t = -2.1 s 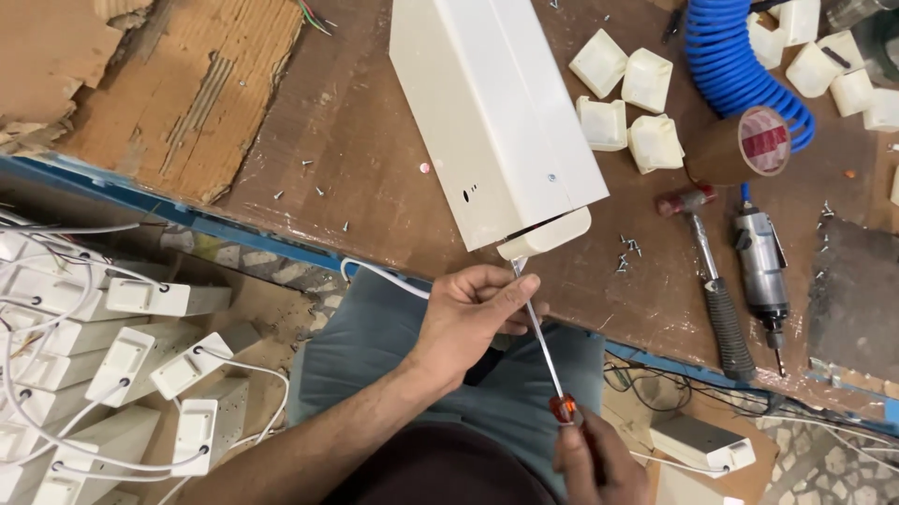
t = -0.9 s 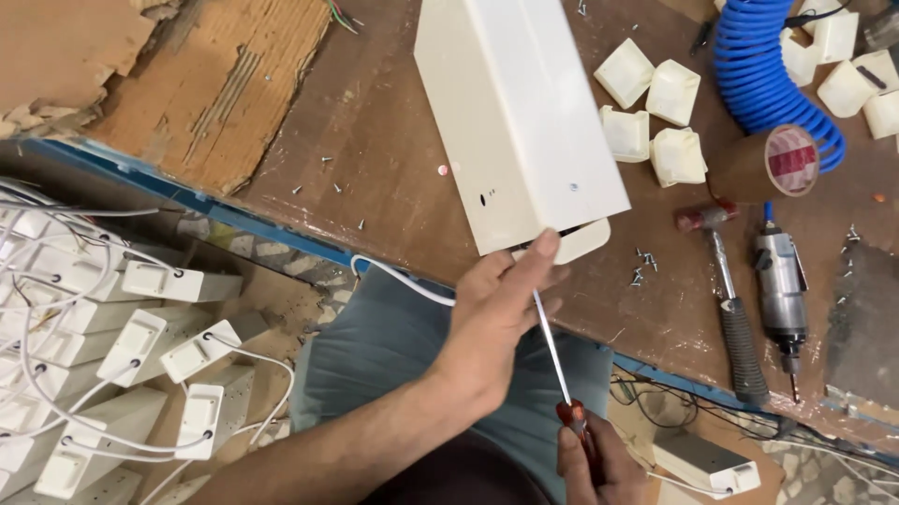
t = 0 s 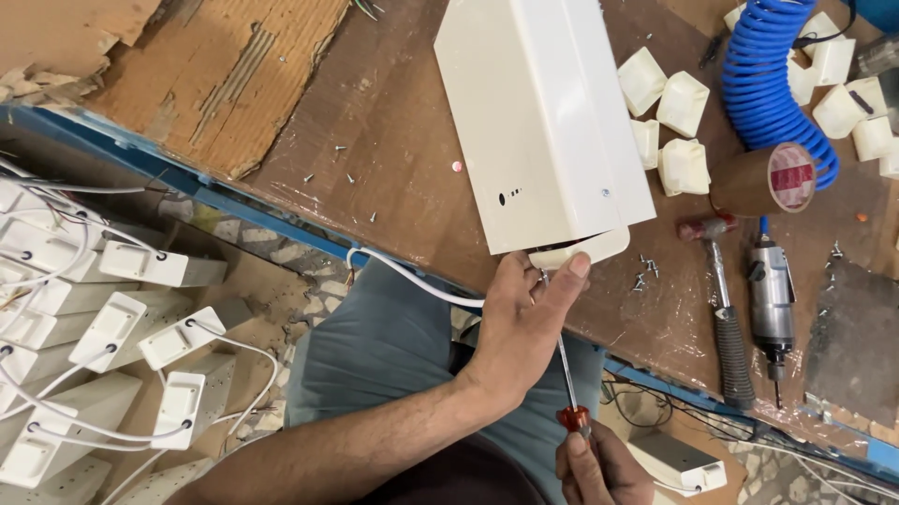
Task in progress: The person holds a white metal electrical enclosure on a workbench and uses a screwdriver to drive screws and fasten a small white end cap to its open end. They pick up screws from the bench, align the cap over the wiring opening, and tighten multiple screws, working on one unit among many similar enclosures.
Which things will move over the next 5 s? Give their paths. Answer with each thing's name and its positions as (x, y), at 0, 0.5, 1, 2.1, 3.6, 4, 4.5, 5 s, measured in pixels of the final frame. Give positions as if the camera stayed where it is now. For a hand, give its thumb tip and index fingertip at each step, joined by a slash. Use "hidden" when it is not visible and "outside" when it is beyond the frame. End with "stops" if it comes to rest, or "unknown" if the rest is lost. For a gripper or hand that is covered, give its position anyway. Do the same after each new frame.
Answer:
white metal enclosure with end cap and cable: (541, 126) (540, 124) (539, 123) (508, 122) (500, 133) stops
red-handled screwdriver: (572, 393) (590, 392) (579, 392) (544, 400) (563, 409) (544, 409) (576, 410) (539, 406)
left hand: (577, 264)/(566, 246) (581, 265)/(572, 247) (570, 267)/(561, 247) outside outside outside outside outside
right hand: (575, 439)/(565, 420) (581, 429)/(614, 405) (571, 432)/(583, 412) (561, 444)/(564, 428) (595, 444)/(553, 438) (570, 437)/(535, 437) (613, 439)/(567, 434) (560, 436)/(536, 432)

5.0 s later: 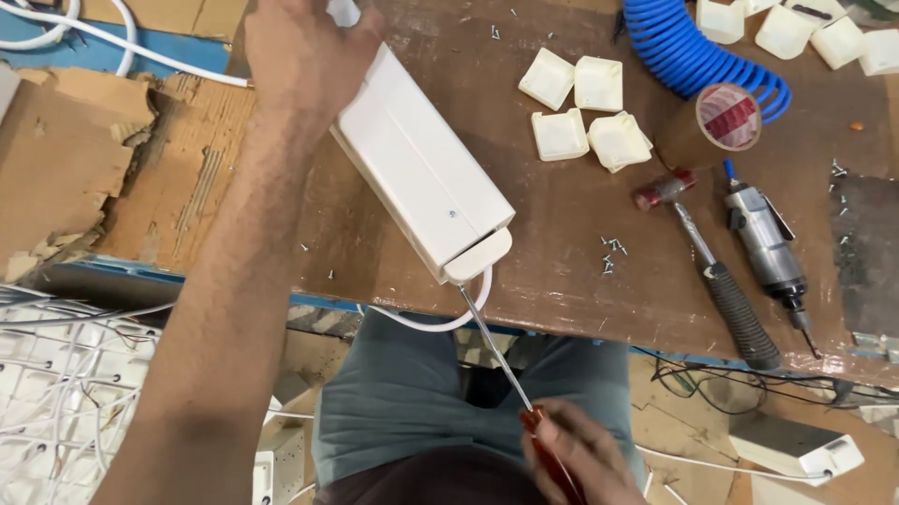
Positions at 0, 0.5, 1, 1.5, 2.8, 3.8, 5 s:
red-handled screwdriver: (524, 400) (528, 393) (582, 393) (594, 368) (613, 330) (621, 338) (614, 343)
left hand: (375, 15)/outside (369, 22)/outside (374, 22)/(344, 10) (367, 25)/outside (355, 9)/outside (350, 14)/outside (351, 20)/outside
right hand: (548, 423)/(531, 426) (539, 434)/(547, 409) (608, 435)/(603, 414) (605, 411)/(635, 385) (637, 371)/(647, 351) (657, 344)/(639, 360) (644, 373)/(634, 372)

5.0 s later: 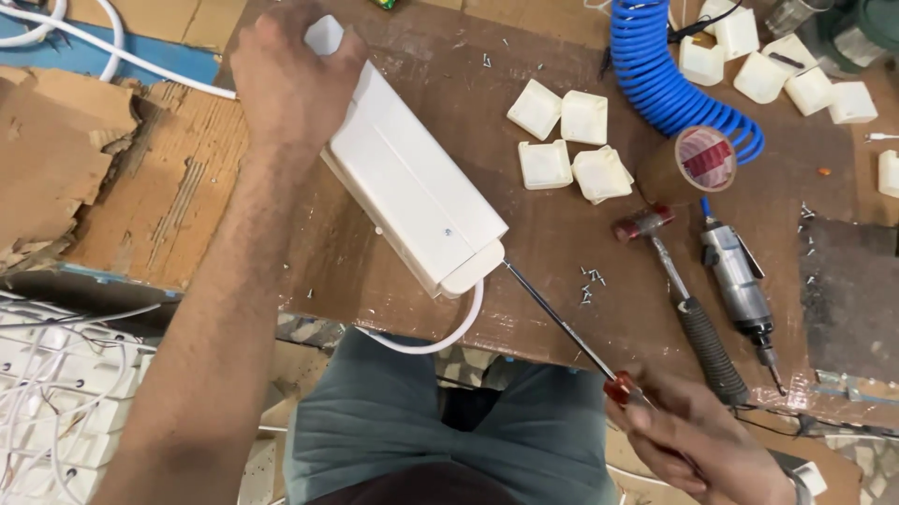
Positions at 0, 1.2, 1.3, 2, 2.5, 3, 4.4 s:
red-handled screwdriver: (604, 369) (602, 362) (588, 367) (594, 366) (585, 375) (607, 345) (615, 356)
right hand: (632, 402)/(622, 399) (627, 399)/(629, 389) (627, 389)/(608, 415) (619, 408)/(606, 390) (621, 421)/(605, 399) (632, 395)/(648, 369) (639, 405)/(645, 374)

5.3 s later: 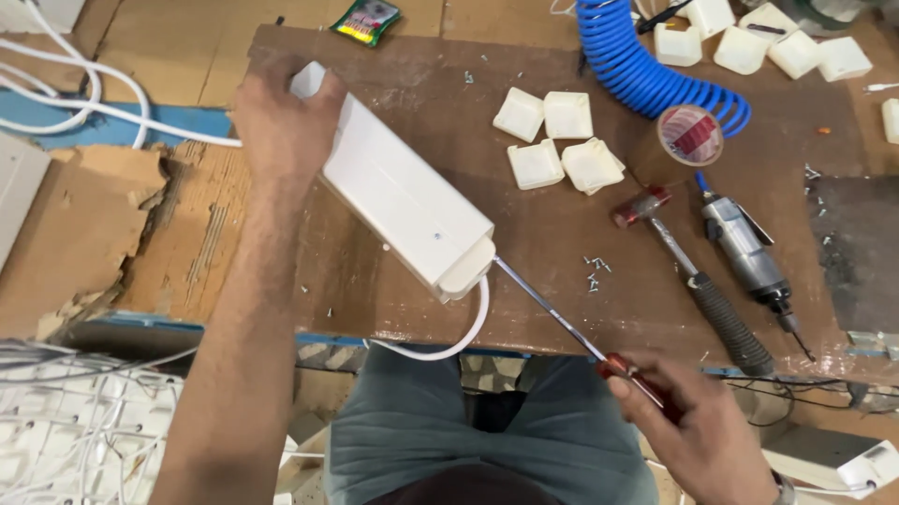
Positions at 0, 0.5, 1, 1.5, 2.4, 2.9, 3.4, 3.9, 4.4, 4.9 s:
red-handled screwdriver: (590, 348) (558, 391) (539, 386) (543, 361) (556, 371) (549, 368) (548, 369) (540, 371) (539, 370) (561, 383)
left hand: (331, 77)/(304, 61) (329, 77)/(302, 62) (329, 66)/(299, 48) (318, 61)/(289, 43) (336, 69)/(309, 55) (331, 73)/(305, 58) (332, 75)/(304, 58) (329, 72)/(304, 58) stops
right hand: (618, 389)/(616, 359) (588, 438)/(603, 404) (568, 416)/(572, 408) (570, 391)/(583, 370) (577, 406)/(587, 388) (579, 401)/(586, 384) (572, 413)/(587, 375) (565, 404)/(572, 385) (558, 406)/(564, 387) (587, 419)/(590, 403)

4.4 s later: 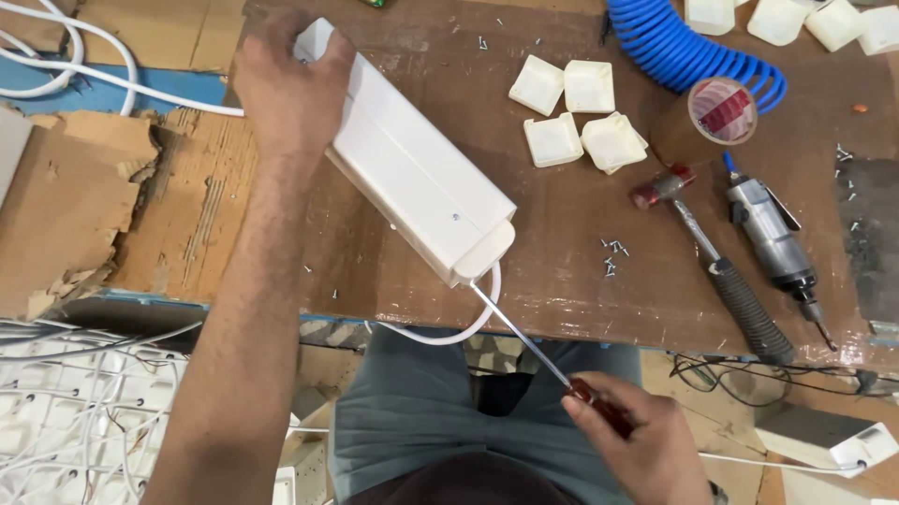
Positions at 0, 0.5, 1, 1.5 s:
red-handled screwdriver: (552, 365) (570, 376) (608, 343) (611, 341)
right hand: (571, 402)/(578, 383) (597, 413)/(599, 397) (626, 395)/(643, 359) (637, 375)/(632, 364)

